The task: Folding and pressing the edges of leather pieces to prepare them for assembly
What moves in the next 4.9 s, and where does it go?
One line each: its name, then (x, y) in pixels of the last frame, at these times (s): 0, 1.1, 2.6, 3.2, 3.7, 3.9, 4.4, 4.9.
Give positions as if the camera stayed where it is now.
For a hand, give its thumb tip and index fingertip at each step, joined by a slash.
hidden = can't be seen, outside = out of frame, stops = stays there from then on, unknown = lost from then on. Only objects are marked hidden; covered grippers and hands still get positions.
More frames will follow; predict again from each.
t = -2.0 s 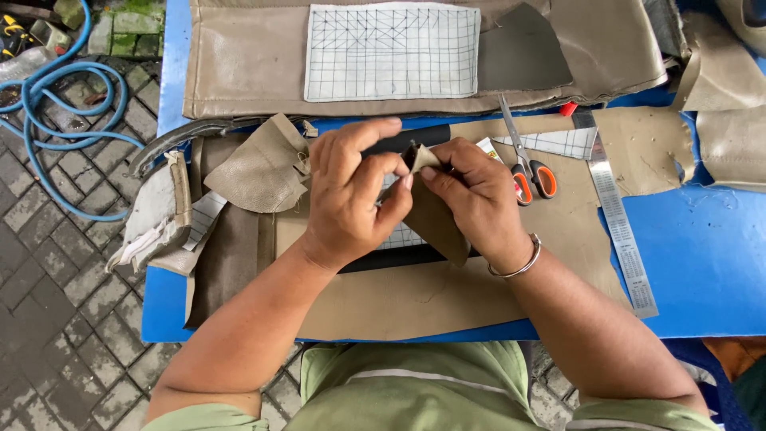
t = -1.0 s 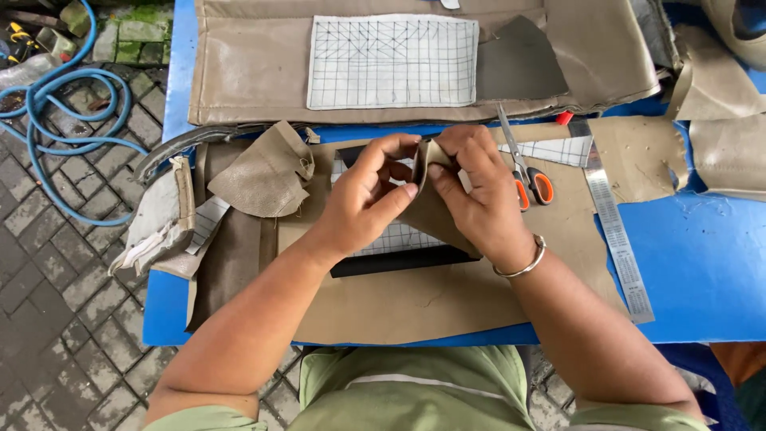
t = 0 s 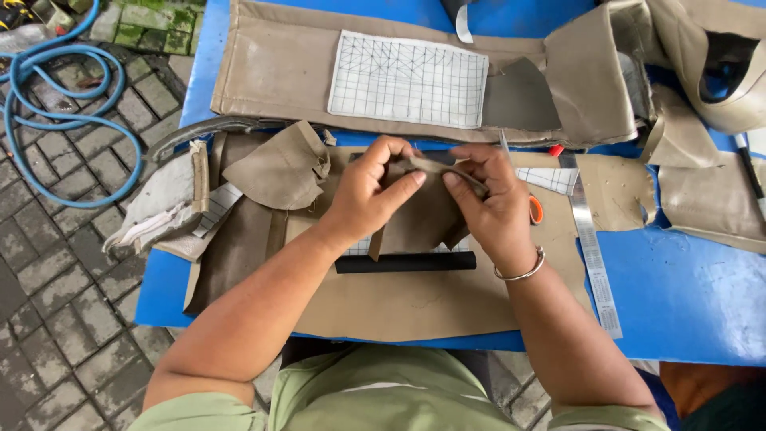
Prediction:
small folded taupe leather piece: (421, 210) (414, 219) (411, 223) (435, 156) (435, 165) (436, 170) stops
left hand: (421, 177)/(414, 160) (419, 178)/(421, 168) (417, 172)/(400, 157) (428, 195)/(428, 164) (425, 191)/(423, 172) (427, 193)/(422, 175) (425, 189)/(427, 185) (426, 188)/(424, 176)
right hand: (451, 174)/(457, 149) (444, 183)/(441, 181) (444, 182)/(443, 180) (441, 178)/(433, 167) (439, 182)/(438, 174) (438, 185)/(439, 176) (437, 192)/(442, 188) (438, 181)/(442, 180)

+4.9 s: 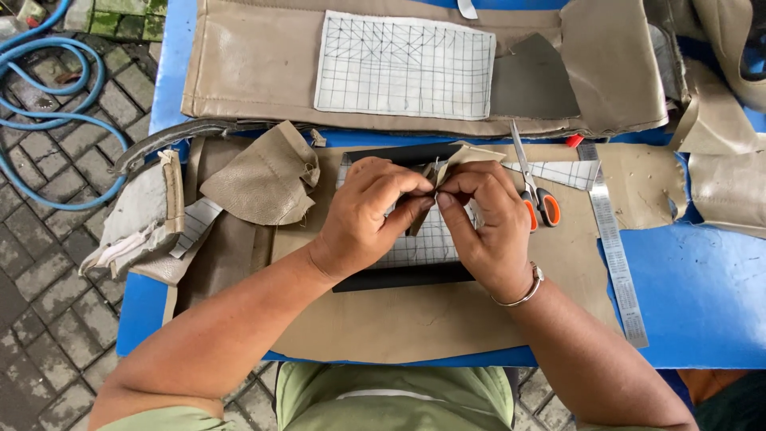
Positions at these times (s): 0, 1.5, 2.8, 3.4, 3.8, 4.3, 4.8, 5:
small folded taupe leather piece: (445, 175) (443, 214) stops
left hand: (429, 195)/(427, 184) (423, 194)/(424, 182) (426, 194)/(424, 192) (422, 191)/(418, 195) (410, 190)/(406, 192) (401, 180)/(405, 179) (422, 195)/(419, 191) (421, 195)/(420, 191)
right hand: (442, 189)/(448, 188) (449, 197)/(454, 182) (435, 201)/(434, 191) (431, 203)/(431, 191) (436, 202)/(443, 197) (450, 189)/(454, 186) (442, 192)/(445, 178) (444, 195)/(450, 178)

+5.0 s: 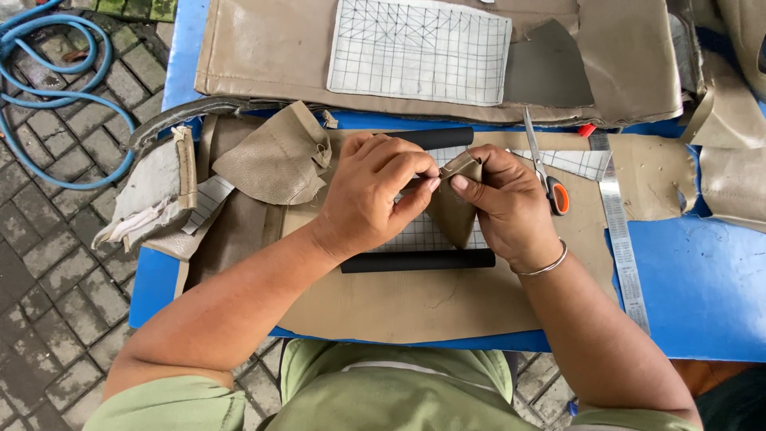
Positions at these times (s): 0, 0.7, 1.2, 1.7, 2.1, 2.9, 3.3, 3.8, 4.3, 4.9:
small folded taupe leather piece: (454, 201) (450, 204) (450, 207) (443, 212) stops
left hand: (434, 179)/(433, 175) (426, 178)/(423, 178) (427, 187)/(425, 190) (426, 179)/(429, 182) (431, 185)/(434, 181) (422, 181)/(437, 185) (433, 189)/(435, 184) (417, 175)/(418, 181) (428, 197)/(427, 191) (425, 200)/(421, 201)
right hand: (455, 181)/(461, 164) (448, 187)/(456, 171) (449, 186)/(459, 170) (454, 186)/(457, 174) (455, 185)/(459, 172) (453, 188)/(459, 174) (455, 190)/(462, 176) (444, 196)/(451, 180) (449, 194)/(456, 175) (443, 196)/(445, 183)

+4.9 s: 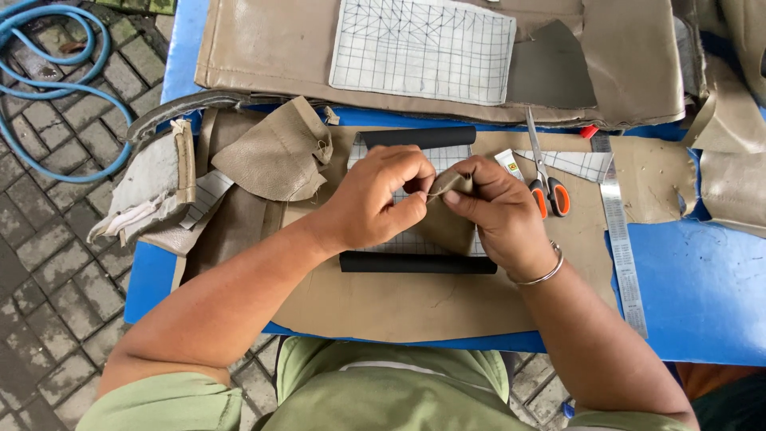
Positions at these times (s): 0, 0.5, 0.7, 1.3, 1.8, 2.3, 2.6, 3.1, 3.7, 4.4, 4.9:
small folded taupe leather piece: (446, 213) (441, 187) (445, 186) (454, 165) (451, 180) (448, 175) (448, 180) (450, 172) (448, 175) (450, 175) (436, 195)
left hand: (427, 198)/(423, 199) (435, 182)/(436, 176) (442, 189)/(441, 184) (446, 202)/(443, 198) (441, 181)/(441, 176) (434, 175)/(429, 180) (434, 180)/(430, 182) (438, 181)/(429, 181) (438, 180)/(432, 178) (432, 182)/(430, 183) (433, 191)/(428, 190)

